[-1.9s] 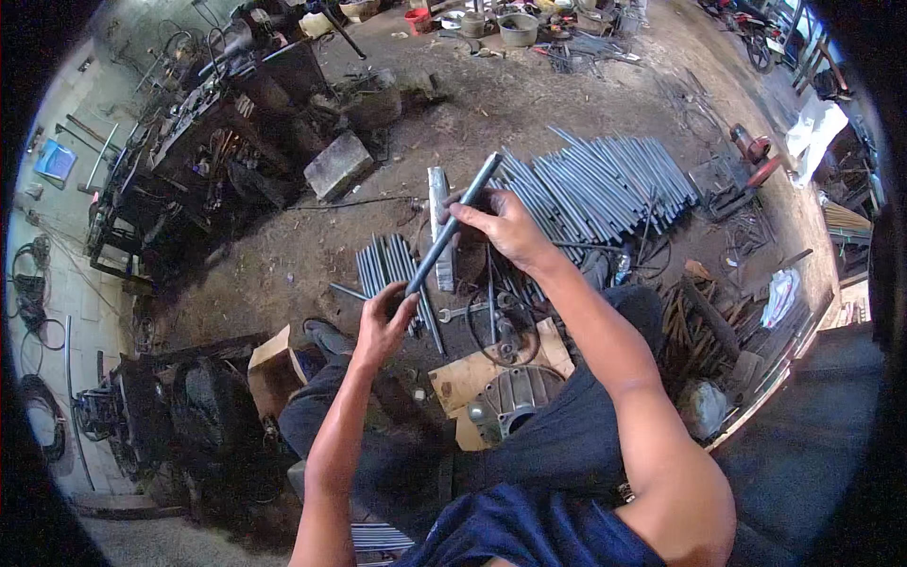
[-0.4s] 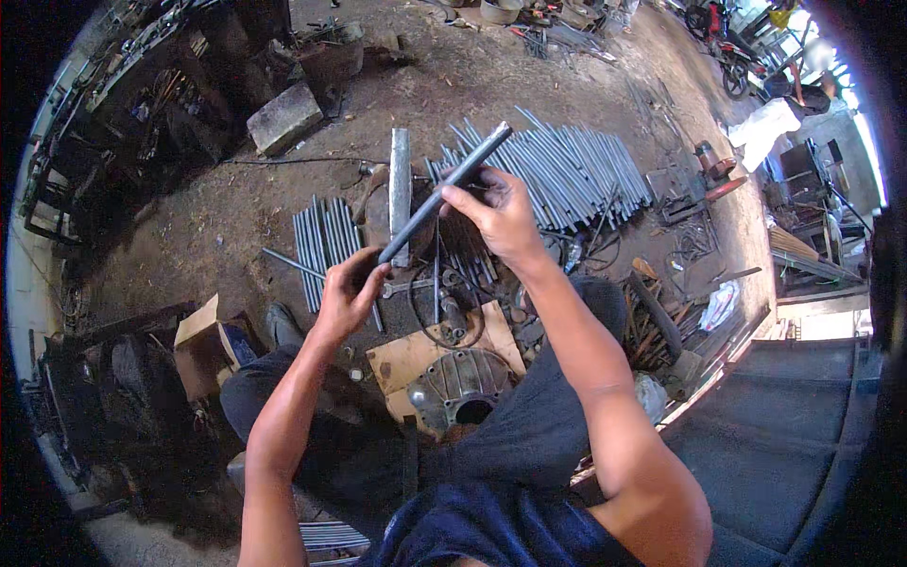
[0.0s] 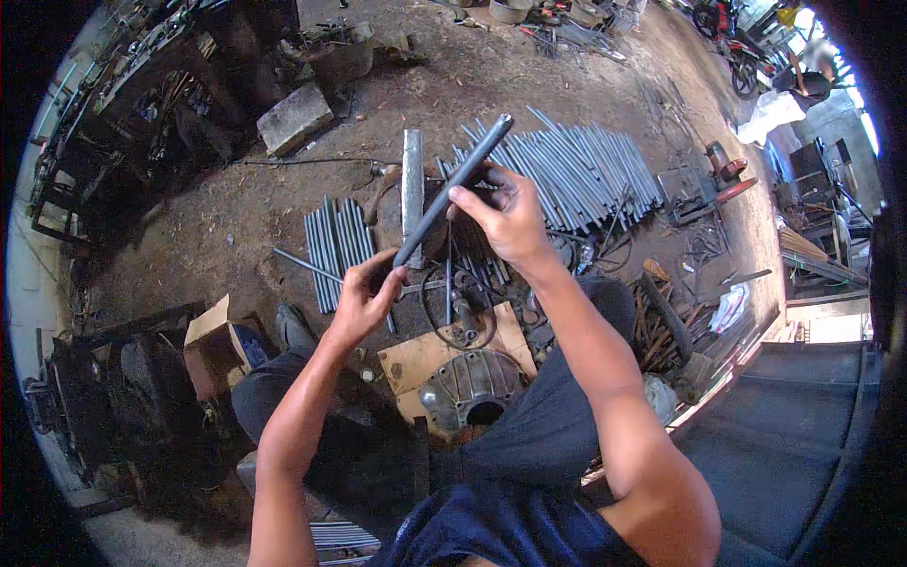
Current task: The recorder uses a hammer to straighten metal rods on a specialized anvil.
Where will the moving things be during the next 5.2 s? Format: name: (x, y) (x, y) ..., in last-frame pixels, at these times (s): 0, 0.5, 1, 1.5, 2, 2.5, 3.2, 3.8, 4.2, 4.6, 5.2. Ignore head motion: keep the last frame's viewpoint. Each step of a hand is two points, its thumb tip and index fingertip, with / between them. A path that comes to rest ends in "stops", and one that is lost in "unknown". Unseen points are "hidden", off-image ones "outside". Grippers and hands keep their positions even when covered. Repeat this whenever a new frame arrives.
grey metal rod: (452, 191) (460, 189) (469, 200) (429, 187) (399, 173) (397, 165) (386, 165) (388, 162) (451, 152) (469, 153) (481, 151)
left hand: (403, 272)/(405, 257) (415, 266)/(417, 254) (396, 247)/(387, 218) (325, 199)/(323, 163) (329, 191)/(333, 159) (323, 175)/(329, 158) (315, 171)/(322, 166) (318, 164)/(326, 163) (345, 190)/(362, 191) (363, 196)/(382, 200) (366, 200)/(386, 206)
right hand: (454, 193)/(454, 189) (466, 185)/(469, 186) (495, 173)/(490, 174) (536, 151)/(521, 154) (496, 172)/(495, 179) (493, 170)/(489, 182) (488, 172)/(479, 180) (486, 173)/(479, 178) (510, 139)/(507, 134) (506, 139)/(506, 143) (495, 140)/(499, 152)

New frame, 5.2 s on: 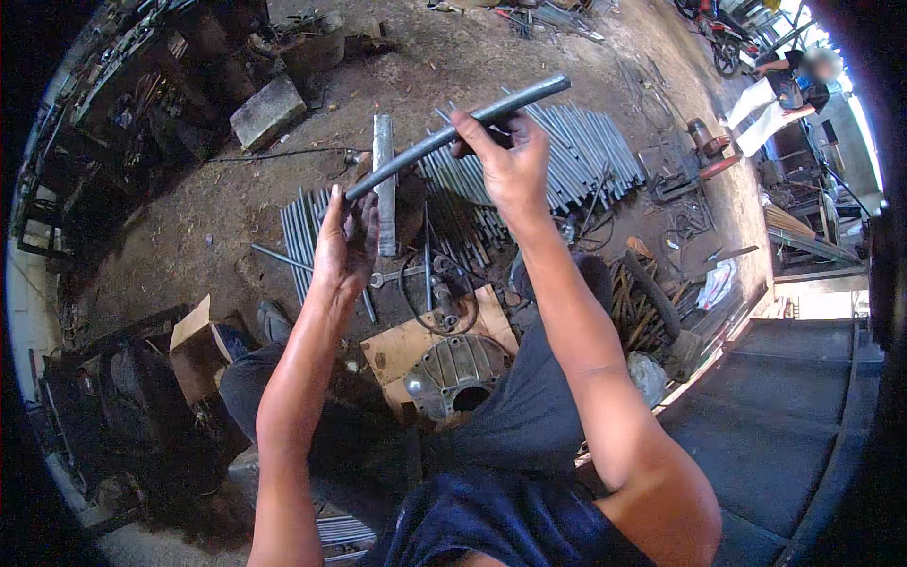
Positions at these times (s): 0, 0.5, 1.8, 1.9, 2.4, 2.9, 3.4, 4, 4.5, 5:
grey metal rod: (451, 132) (440, 132) (337, 249) stops
grey metal rod: (428, 274) (428, 274) (428, 274) (428, 274) (428, 274) (428, 274) (428, 274) (428, 267) (461, 225) (451, 167)
left hand: (333, 189)/(354, 194) (327, 194)/(350, 200) (250, 275)/(238, 268) (252, 276)/(240, 268) (299, 271)/(283, 261) (321, 275)/(307, 259) (316, 264)/(300, 251) (317, 273)/(303, 262) (325, 271)/(312, 257) (390, 242)/(373, 215)
right hand: (458, 118)/(464, 130) (435, 135)/(442, 138) (308, 239)/(322, 231) (308, 248)/(322, 240) (436, 282)/(444, 279) (469, 247)/(475, 249) (457, 246)/(464, 244) (419, 252)/(428, 249) (456, 218)/(468, 224) (444, 164)/(447, 174)

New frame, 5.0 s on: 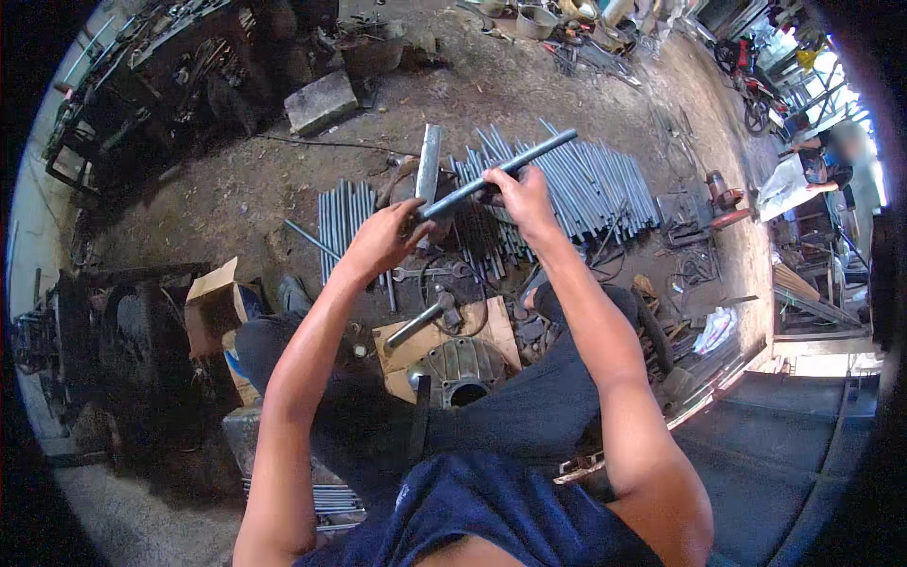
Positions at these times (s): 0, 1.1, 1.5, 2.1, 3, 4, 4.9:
grey metal rod: (496, 173) (434, 178) (452, 156) (480, 154) (490, 165) (431, 211) (349, 189)
left hand: (433, 227)/(421, 203) (370, 231)/(350, 236) (373, 231)/(362, 218) (381, 246)/(371, 227) (393, 269)/(386, 243) (337, 222)/(339, 209) (284, 153)/(311, 131)
right hand: (489, 172)/(489, 181) (437, 169)/(432, 179) (445, 152)/(442, 168) (476, 161)/(476, 160) (478, 176)/(483, 172) (577, 182)/(551, 184) (520, 215)/(508, 214)

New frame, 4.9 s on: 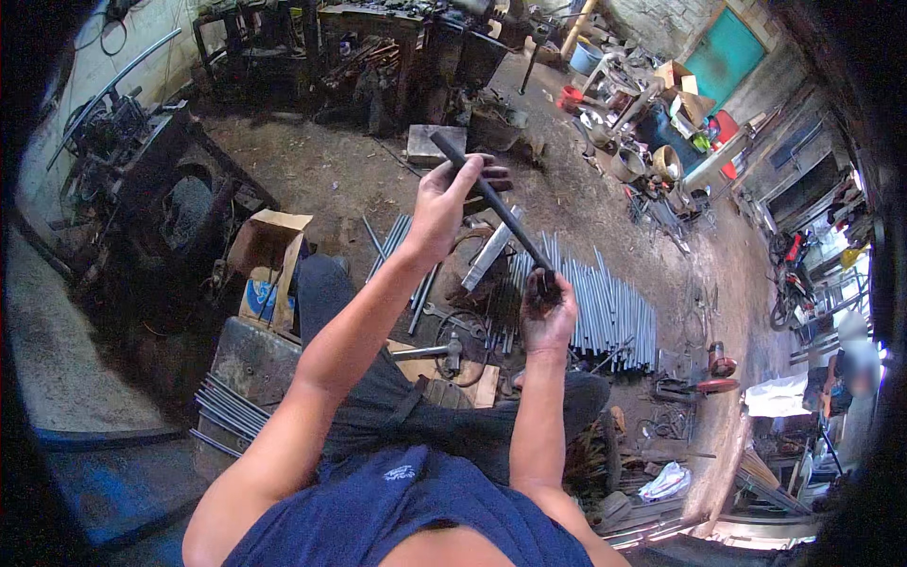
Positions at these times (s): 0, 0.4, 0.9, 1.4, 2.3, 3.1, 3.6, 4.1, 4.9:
grey metal rod: (495, 203) (512, 207) (513, 208) (511, 239) (460, 245) (463, 255) stops
metal-handled hammer: (431, 352) (431, 352) (431, 352) (431, 352) (431, 352) (436, 362) (476, 351) (481, 352) (485, 354)
left hand: (478, 165)/(490, 164) (502, 190)/(509, 177) (509, 191)/(511, 183) (460, 242)/(453, 243) (430, 253)/(413, 255) (435, 262)/(420, 264) (433, 268)/(416, 272) (432, 267)/(411, 274) (433, 265)/(420, 272)
right hand: (561, 276)/(555, 272) (565, 280)/(558, 278) (575, 277)/(559, 275) (552, 244)/(543, 243) (430, 360)/(429, 361) (428, 361)/(428, 369) (467, 363)/(464, 366) (471, 363)/(467, 366) (473, 356)/(473, 357)

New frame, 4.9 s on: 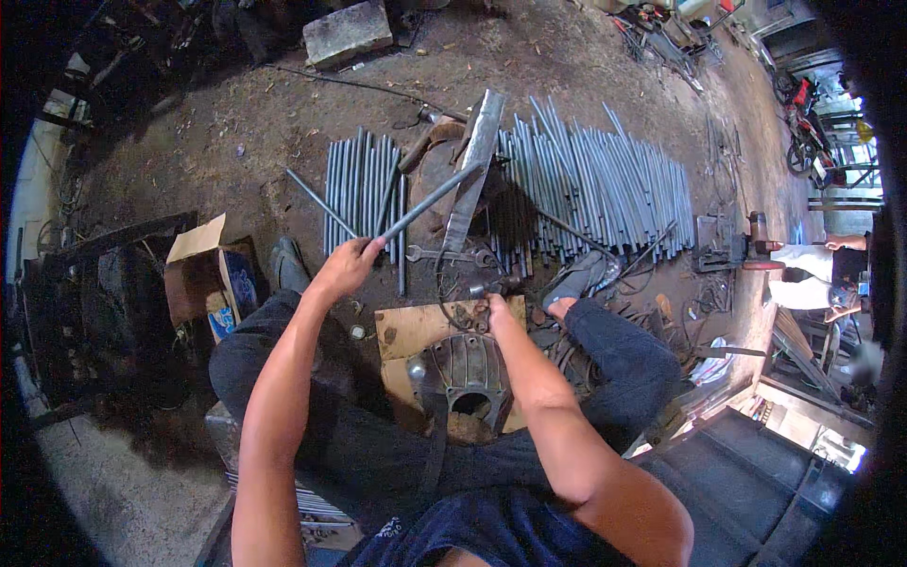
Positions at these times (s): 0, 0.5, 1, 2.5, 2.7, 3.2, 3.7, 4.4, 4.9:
grey metal rod: (425, 204) (417, 209) (426, 205) (426, 218) (397, 228) (422, 212) (403, 215) (428, 216) (426, 220)
metal-handled hammer: (495, 296) (637, 185) (531, 208) (483, 293) (465, 313) (576, 204) (638, 143) (485, 294) (479, 299)
left hand: (379, 243)/(368, 250) (382, 251)/(363, 264) (387, 257)/(366, 269) (380, 258)/(364, 265) (369, 264)/(352, 274) (382, 259)/(368, 274) (383, 252)/(368, 270) (382, 259)/(370, 275) (384, 265)/(372, 272)
right hand: (480, 292)/(480, 294) (601, 186)/(607, 211) (511, 214)/(522, 219) (472, 302)/(473, 302) (457, 318)/(456, 320) (552, 217)/(561, 229) (615, 184)/(626, 185) (484, 310)/(486, 309) (468, 299)/(472, 310)

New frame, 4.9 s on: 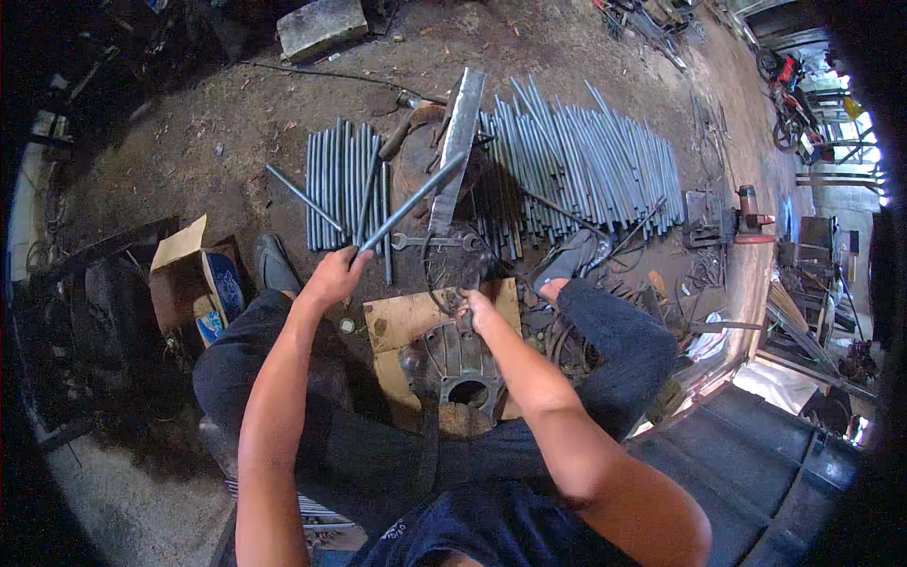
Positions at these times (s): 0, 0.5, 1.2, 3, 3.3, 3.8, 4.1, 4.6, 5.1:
grey metal rod: (410, 204) (415, 197) (383, 197) (409, 188) (405, 190) (391, 203) (400, 202) (412, 197) (407, 189)
metal-handled hammer: (469, 283) (480, 280) (495, 274) hidden (500, 170) (447, 279) (455, 309) (576, 142) (492, 151)
left hand: (369, 254)/(357, 261) (376, 245)/(364, 252) (349, 241)/(341, 259) (382, 225)/(373, 239) (378, 229)/(367, 244) (382, 234)/(373, 251) (371, 246)/(362, 249) (380, 241)/(368, 254) (371, 246)/(358, 262)
right hand: (458, 285)/(463, 296) (839, 189)/(832, 195) (481, 285)/(487, 290) (695, 98)/(695, 111) (478, 200)/(484, 212) (467, 283)/(472, 284) (442, 310)/(442, 314) (553, 154)/(561, 172) (486, 163)/(490, 180)

